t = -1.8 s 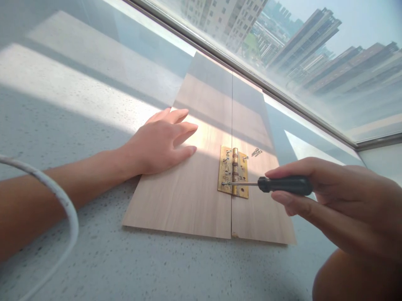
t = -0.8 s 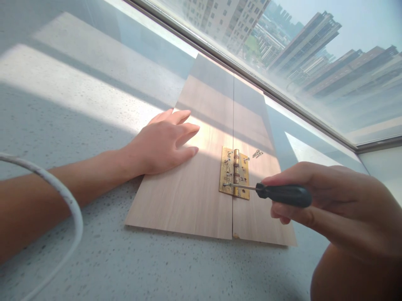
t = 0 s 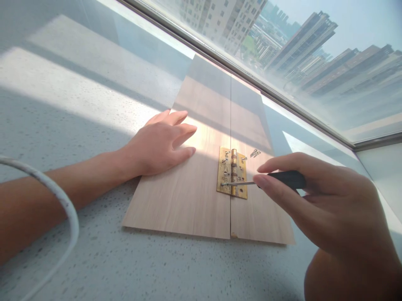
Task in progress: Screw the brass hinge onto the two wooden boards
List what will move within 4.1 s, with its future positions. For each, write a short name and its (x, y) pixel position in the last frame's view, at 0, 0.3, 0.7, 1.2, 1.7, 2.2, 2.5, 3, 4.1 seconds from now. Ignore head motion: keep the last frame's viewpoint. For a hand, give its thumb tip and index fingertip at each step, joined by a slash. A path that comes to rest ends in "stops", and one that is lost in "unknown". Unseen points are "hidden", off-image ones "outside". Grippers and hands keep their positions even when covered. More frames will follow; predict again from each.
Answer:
black-handled screwdriver: (271, 179) (268, 185) (269, 183) (265, 179) (268, 184) (267, 184) (268, 187) (267, 177) (266, 184)
right hand: (259, 172)/(259, 174) (270, 183)/(263, 181) (259, 182)/(270, 194) (259, 181)/(260, 183) (264, 186)/(268, 184) (266, 186)/(264, 180) (274, 191)/(267, 184) (257, 174)/(260, 170) (261, 191)/(254, 178)

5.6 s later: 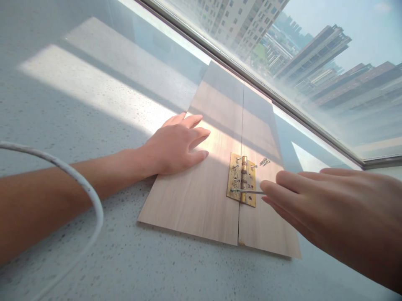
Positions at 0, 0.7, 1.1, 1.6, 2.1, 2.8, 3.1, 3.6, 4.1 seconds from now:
black-handled screwdriver: (268, 193) (247, 193) (242, 193) (242, 193) (243, 192) hidden hidden hidden (243, 195)

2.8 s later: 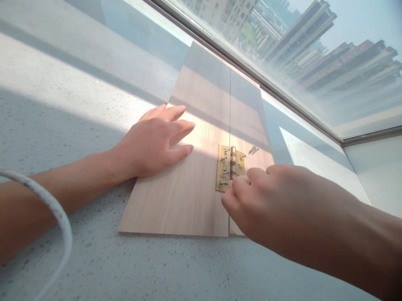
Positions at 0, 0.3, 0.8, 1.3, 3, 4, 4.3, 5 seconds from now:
black-handled screwdriver: hidden hidden hidden (232, 187) (294, 141) (277, 162) (273, 167) (270, 173)
small metal screw: (252, 152) (252, 152) (252, 152) (252, 152) (252, 152) (251, 161) (243, 164) (242, 165)
right hand: (260, 202)/(254, 212) (257, 200)/(250, 209) (255, 196)/(251, 204) (253, 209)/(251, 220) (282, 150)/(283, 149) (256, 159)/(258, 160) (251, 163)/(251, 165) (250, 165)/(249, 168)

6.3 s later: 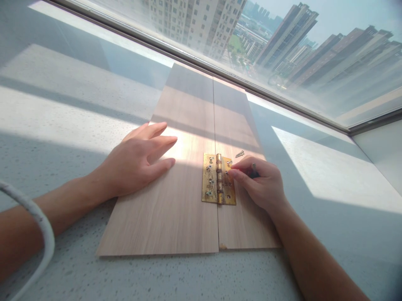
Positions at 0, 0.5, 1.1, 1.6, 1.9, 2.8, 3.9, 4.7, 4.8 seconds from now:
black-handled screwdriver: (253, 173) (252, 173) (252, 175) (252, 175) (251, 175) (253, 176) (281, 160) (269, 172) (270, 173)
right hand: (229, 171)/(233, 174) (229, 171)/(233, 174) (229, 172)/(228, 170) (230, 170)/(228, 167) (230, 170)/(233, 176) (230, 171)/(231, 174) (278, 161)/(280, 153) (265, 161)/(258, 165) (261, 163)/(258, 163)

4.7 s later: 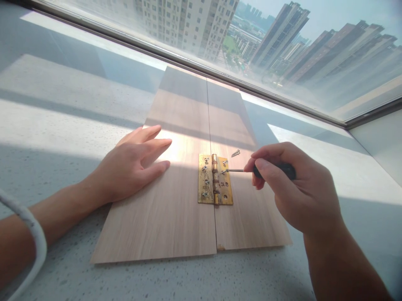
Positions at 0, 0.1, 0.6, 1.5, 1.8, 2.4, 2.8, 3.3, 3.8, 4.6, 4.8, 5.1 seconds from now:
black-handled screwdriver: (263, 171) (263, 171) (257, 165) (256, 159) (254, 154) (238, 156) (239, 165) (239, 158) (241, 161) hidden hidden hidden
left hand: (167, 159)/(170, 144) (167, 160)/(170, 144) (166, 158)/(171, 143) (279, 184)/(269, 157) (281, 164)/(223, 166) (252, 159)/(215, 171) (231, 157)/(216, 172) (245, 158)/(225, 165) (243, 160)/(230, 163) (228, 166)/(220, 179) (240, 163)/(228, 170) (229, 164)/(215, 175)
right hand: (258, 160)/(251, 164) (254, 162)/(251, 162) (238, 166)/(237, 172) (232, 167)/(246, 179) (236, 173)/(263, 181) (230, 177)/(243, 180) (243, 170)/(235, 158) (275, 167)/(269, 178) (276, 167)/(270, 179) (273, 167)/(269, 180) stops

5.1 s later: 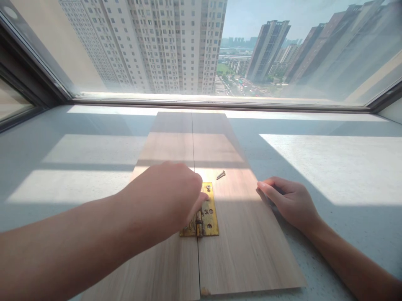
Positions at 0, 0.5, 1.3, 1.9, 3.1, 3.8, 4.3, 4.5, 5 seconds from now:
left hand: (196, 191)/(179, 206) (205, 188)/(178, 211) (199, 195)/(183, 202) (199, 195)/(190, 205) (197, 188)/(191, 192) (202, 187)/(202, 195) (207, 188)/(195, 201) (201, 191)/(193, 202) (196, 193)/(198, 208)
right hand: (260, 183)/(262, 196) (259, 183)/(262, 197) (253, 180)/(254, 174) stops

